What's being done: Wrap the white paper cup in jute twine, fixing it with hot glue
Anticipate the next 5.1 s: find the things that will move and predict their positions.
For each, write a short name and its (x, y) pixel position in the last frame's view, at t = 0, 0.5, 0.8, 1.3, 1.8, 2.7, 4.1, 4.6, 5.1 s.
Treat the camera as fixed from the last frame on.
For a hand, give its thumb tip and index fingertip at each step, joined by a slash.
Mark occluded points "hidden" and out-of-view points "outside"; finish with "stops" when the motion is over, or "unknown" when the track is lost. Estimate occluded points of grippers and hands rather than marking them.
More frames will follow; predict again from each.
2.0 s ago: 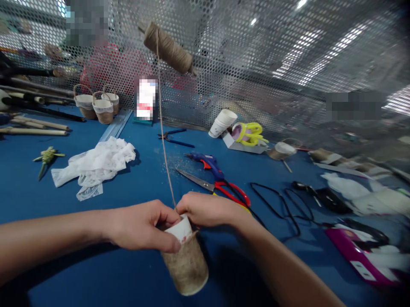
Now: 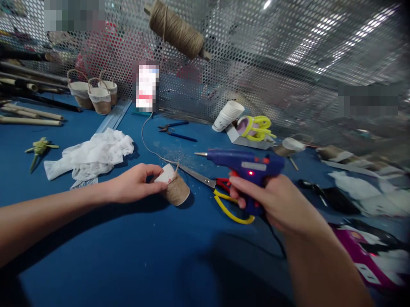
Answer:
blue hot glue gun: (249, 169) (227, 196) (225, 200) (223, 203) (224, 202) (226, 196) (227, 199) (227, 198) (223, 205)
right hand: (226, 178)/(228, 186) (213, 208)/(218, 217) (209, 210)/(216, 219) (212, 212)/(213, 217) (210, 213)/(210, 213) (212, 206)/(223, 222) (213, 209)/(219, 224) (212, 209)/(219, 221) (209, 214)/(211, 221)

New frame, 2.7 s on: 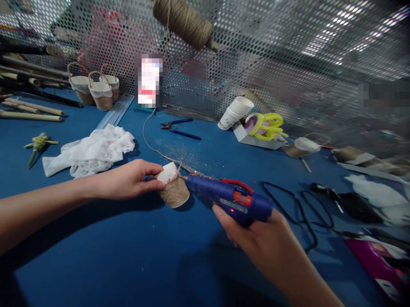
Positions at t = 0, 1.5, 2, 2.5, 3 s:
blue hot glue gun: (231, 200) (233, 204) (233, 202) (228, 210) (234, 201)
right hand: (215, 209)/(227, 228) (216, 213)/(223, 230) (215, 213)/(222, 227) (211, 218)/(214, 226) (217, 211)/(226, 230)

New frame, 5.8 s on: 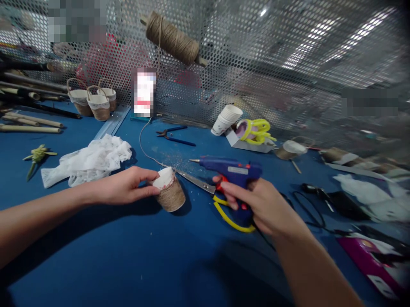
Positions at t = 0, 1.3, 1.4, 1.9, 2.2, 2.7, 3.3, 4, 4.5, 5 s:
white paper cup wrapped in twine: (169, 190) (177, 204) (178, 208) (177, 203) (178, 202) (179, 203) (180, 201) (173, 203) (174, 203) (177, 195)
blue hot glue gun: (234, 174) (210, 166) stops
strand of jute twine: (142, 149) (144, 153) (145, 152) (159, 153) (162, 153) (161, 153) (160, 153) stops
left hand: (161, 189)/(161, 192) (168, 204)/(169, 206) (168, 208)/(167, 210) (167, 202)/(170, 204) (168, 202)/(173, 203) (167, 205)/(170, 207) (166, 195)/(167, 203) (167, 187)/(159, 200) (167, 191)/(160, 202) (152, 154)/(155, 166)
right hand: (218, 180)/(218, 183) (188, 156)/(171, 175) (188, 155)/(166, 177) (191, 171)/(191, 171) (193, 174)/(194, 174) (187, 177)/(190, 179) (189, 176)/(189, 184) (186, 181)/(184, 182) (183, 183)/(183, 189) (188, 175)/(186, 183)

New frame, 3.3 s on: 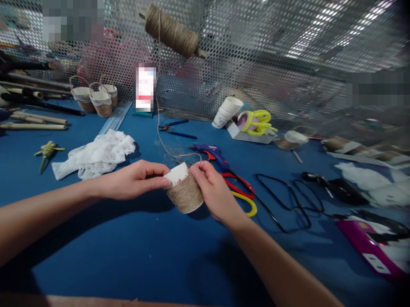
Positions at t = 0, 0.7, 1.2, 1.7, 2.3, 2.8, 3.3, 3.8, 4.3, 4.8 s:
white paper cup wrapped in twine: (184, 188) (178, 191) (178, 191) (181, 184) (174, 189) (177, 186) (177, 181) (174, 178) stops
blue hot glue gun: (213, 156) (213, 156) (213, 156) (213, 156) (213, 156) (213, 156) (215, 144) (230, 170) (225, 186) (226, 188)
left hand: (171, 183)/(172, 190) (172, 176)/(165, 188) (172, 180)/(166, 190) (156, 146)/(159, 157) (173, 188)/(172, 190) (172, 187)/(173, 189) (170, 183)/(170, 187) (169, 179)/(169, 183) stops
right hand: (192, 166)/(192, 173) (190, 170)/(187, 172) (186, 172)/(186, 178) (191, 165)/(190, 173) (180, 178)/(181, 181) (216, 151)/(215, 148) (215, 153)/(218, 146) (215, 185)/(217, 193) (214, 197)/(215, 208) (215, 198)/(211, 201)

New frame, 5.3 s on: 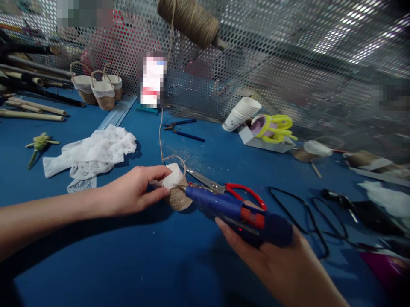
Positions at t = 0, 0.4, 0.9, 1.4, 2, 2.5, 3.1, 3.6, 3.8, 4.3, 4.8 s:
blue hot glue gun: (241, 216) (241, 215) (244, 213) (244, 211) (244, 209) (244, 213) (234, 217) (243, 205) (236, 214) (242, 204) (243, 202)
left hand: (169, 191)/(174, 189) (170, 191)/(180, 185) (170, 190)/(178, 185) (170, 190)/(180, 184) (170, 189)/(183, 178) stops

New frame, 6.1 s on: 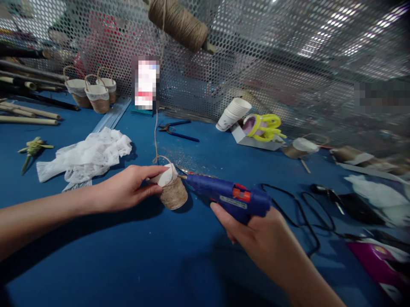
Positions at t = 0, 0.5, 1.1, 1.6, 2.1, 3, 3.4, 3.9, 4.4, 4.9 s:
white paper cup wrapped in twine: (172, 187) (172, 187) (170, 187) (172, 187) (173, 190) (173, 195) (176, 198) (180, 203) (181, 204) (183, 200)
blue hot glue gun: (231, 197) (230, 204) (222, 209) (229, 193) (227, 164) (212, 160) stops
strand of jute twine: (156, 142) (156, 142) (156, 142) (156, 142) (156, 142) (152, 142) (164, 139) (165, 141) (170, 142) (160, 144)
right hand: (214, 206)/(230, 230) (213, 210)/(219, 224) (207, 219)/(203, 214) (214, 206)/(212, 210) (216, 170)/(218, 172) (169, 166)/(164, 171) (192, 173)/(195, 174) (192, 174)/(194, 179) (190, 175)/(191, 181) (192, 172)/(191, 184)

